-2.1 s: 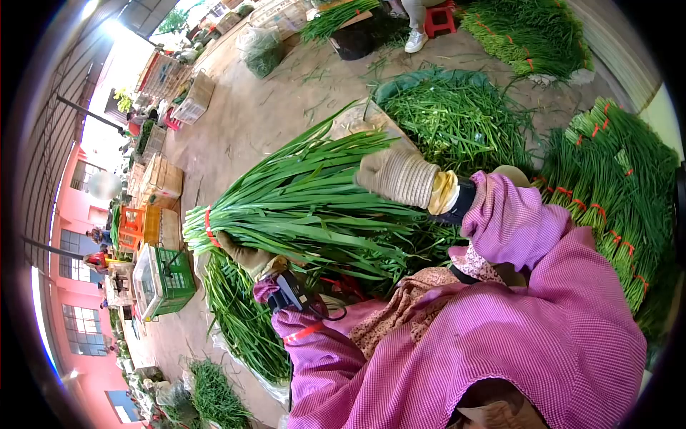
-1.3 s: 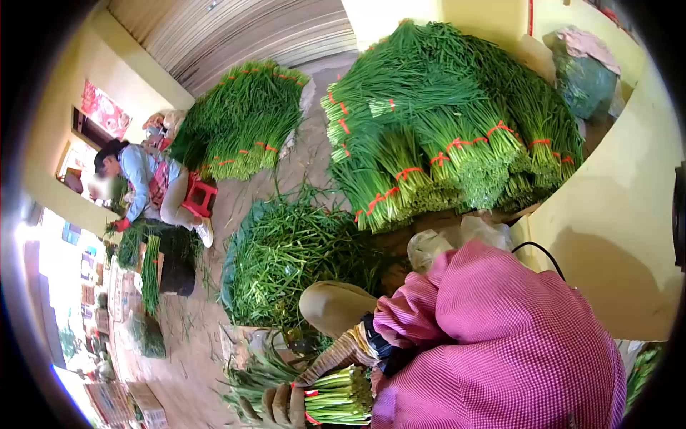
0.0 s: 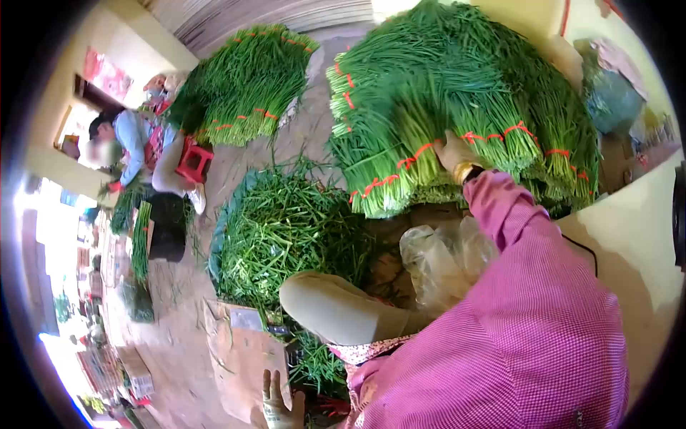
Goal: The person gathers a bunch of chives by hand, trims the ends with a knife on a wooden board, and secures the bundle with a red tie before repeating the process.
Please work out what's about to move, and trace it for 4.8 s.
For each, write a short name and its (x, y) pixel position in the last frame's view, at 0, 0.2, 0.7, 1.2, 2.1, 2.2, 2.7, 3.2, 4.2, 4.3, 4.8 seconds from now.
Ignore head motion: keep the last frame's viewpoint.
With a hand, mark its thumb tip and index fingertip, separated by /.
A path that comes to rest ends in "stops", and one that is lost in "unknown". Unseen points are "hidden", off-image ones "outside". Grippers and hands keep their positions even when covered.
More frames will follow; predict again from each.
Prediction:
chive bundle tied with red band: (418, 134) (402, 151) hidden hidden hidden hidden hidden hidden hidden hidden hidden
red plastic tie strip: hidden hidden hidden hidden outside outside (261, 412) (257, 369) (306, 412) (317, 399) (293, 417)
left hand: (299, 394)/(276, 372) (293, 397)/(267, 379) outside outside outside outside/(281, 425) outside/(289, 415) outside outside stops
right hand: (438, 145)/(447, 143) (419, 163)/(422, 140) (259, 327)/(262, 323) (329, 398)/(334, 398) outside outside (227, 399)/(225, 397) (226, 376)/(223, 370) (278, 407)/(280, 403) (305, 400)/(306, 396) (287, 401)/(294, 396)

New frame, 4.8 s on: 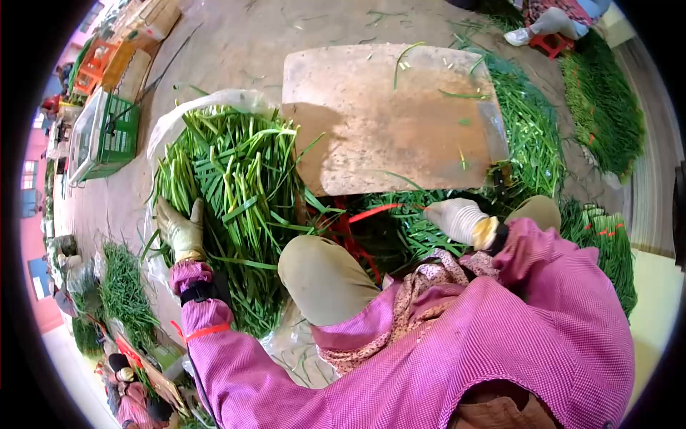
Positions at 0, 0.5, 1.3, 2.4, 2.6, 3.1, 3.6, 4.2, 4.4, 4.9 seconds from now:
red plastic tie strip: (377, 210) (395, 208) (408, 102) stops
bunch of untied chives: hidden hidden (179, 186) (213, 197) (204, 193) (205, 193) (193, 221) (153, 286) (152, 299) (106, 366)
left hand: (197, 197)/(158, 190) (402, 181)/(385, 154) (192, 192)/(160, 193) (219, 218)/(184, 199) (209, 213)/(170, 194) (220, 209)/(173, 190) (216, 236)/(158, 212) (133, 272)/(126, 257) (119, 290)/(111, 272) unknown
right hand: (428, 214)/(429, 217) (432, 256)/(421, 274) (432, 128)/(437, 120) (234, 191)/(241, 171) (227, 184)/(235, 165) (213, 175)/(217, 167) (172, 159)/(167, 185) (185, 177)/(181, 167) (210, 180)/(206, 166) (211, 187)/(207, 172)

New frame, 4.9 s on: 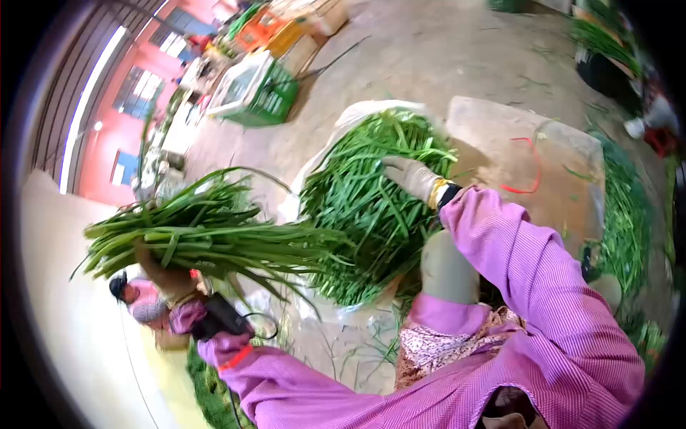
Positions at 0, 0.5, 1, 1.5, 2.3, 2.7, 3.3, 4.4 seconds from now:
bunch of untied chives: (214, 238) (558, 228) (611, 260) (637, 187) (614, 153) (626, 156) (555, 304) (526, 312)
left hand: (137, 238)/(145, 209) (574, 303)/(597, 305) (581, 288)/(614, 293) (645, 225)/(624, 180) (598, 191)/(608, 164) (601, 227)/(607, 195) (526, 288)/(550, 305) (507, 351)/(513, 337)
right hand: (385, 168)/(383, 157) (602, 228)/(594, 251) (624, 272)/(612, 267) (621, 242)/(622, 202) (615, 175)/(616, 157) (622, 171)/(620, 156) (535, 345)/(527, 328) (588, 232)/(588, 228)

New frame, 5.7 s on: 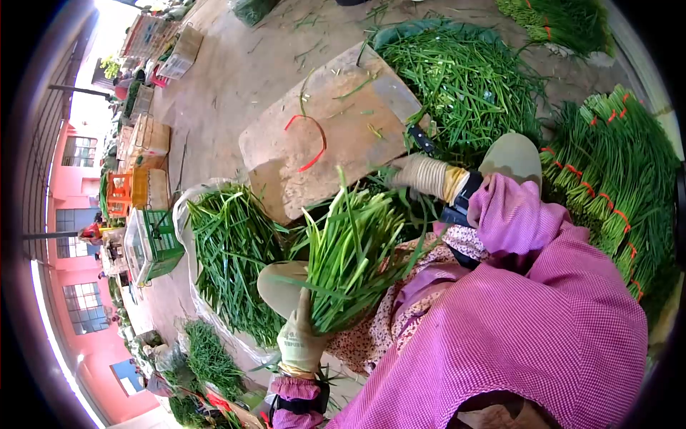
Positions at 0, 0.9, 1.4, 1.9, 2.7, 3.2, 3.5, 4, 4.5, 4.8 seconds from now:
bunch of untied chives: (348, 263) (338, 269) (334, 269) (333, 270) (329, 270) (337, 274) (324, 271) (325, 270) (321, 260) (316, 255)
left hand: (326, 325)/(305, 285) (308, 325)/(292, 294) (299, 316)/(293, 298) (289, 317)/(288, 305) (282, 318)/(280, 303) (284, 318)/(285, 304) (279, 317)/(276, 304) (278, 314)/(271, 302) (286, 305)/(266, 281) (280, 301)/(262, 275)
right hand: (385, 181)/(391, 181) (377, 194)/(378, 183) (372, 189)/(374, 179) (392, 159)/(383, 155) (415, 113)/(416, 116) (367, 214)/(373, 216) (416, 135)/(418, 149) (401, 156)/(401, 165) (396, 189)/(398, 190) (382, 204)/(386, 208)

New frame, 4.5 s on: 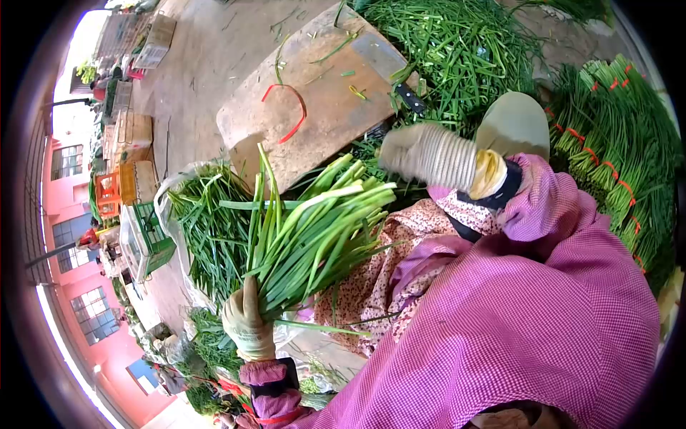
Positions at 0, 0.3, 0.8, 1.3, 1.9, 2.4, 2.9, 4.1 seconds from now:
left hand: (273, 294)/(248, 272) (266, 290)/(243, 266) (273, 292)/(249, 259) (292, 294)/(268, 258) (290, 298)/(274, 267) (293, 303)/(280, 276) (293, 305)/(286, 281) (298, 311)/(306, 299)
right hand: (381, 157)/(384, 157) (366, 176)/(373, 180) (341, 175)/(338, 182) (405, 82)/(393, 91) (398, 101)/(396, 107) (389, 116)/(385, 128) (382, 118)/(388, 125) (318, 171)/(323, 149)

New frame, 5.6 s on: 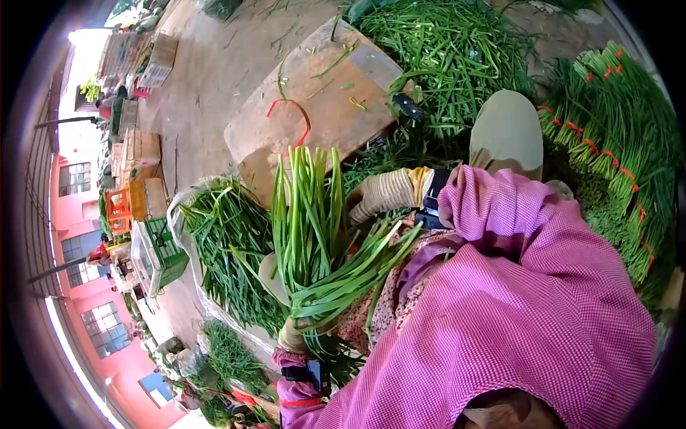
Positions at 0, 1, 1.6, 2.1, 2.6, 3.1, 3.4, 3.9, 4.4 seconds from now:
bunch of untied chives: (316, 252) (299, 256) (293, 250) (292, 250) (293, 243) (283, 241) (287, 236) (278, 244) (273, 232)
left hand: (313, 316)/(324, 303) (302, 324)/(311, 303) (289, 311)/(301, 303) (292, 317)/(302, 302) (295, 314)/(299, 298) (277, 306)/(291, 299) (280, 301)/(290, 295) (266, 310)/(282, 292) (269, 305)/(282, 304)
right hand: (349, 215)/(345, 213) (415, 113)/(416, 96) (363, 193)/(368, 195) (384, 183)/(387, 181) (346, 222)/(356, 222) (411, 68)/(423, 57) (368, 231)/(370, 225) (388, 158)/(391, 151) (370, 220)/(360, 208)

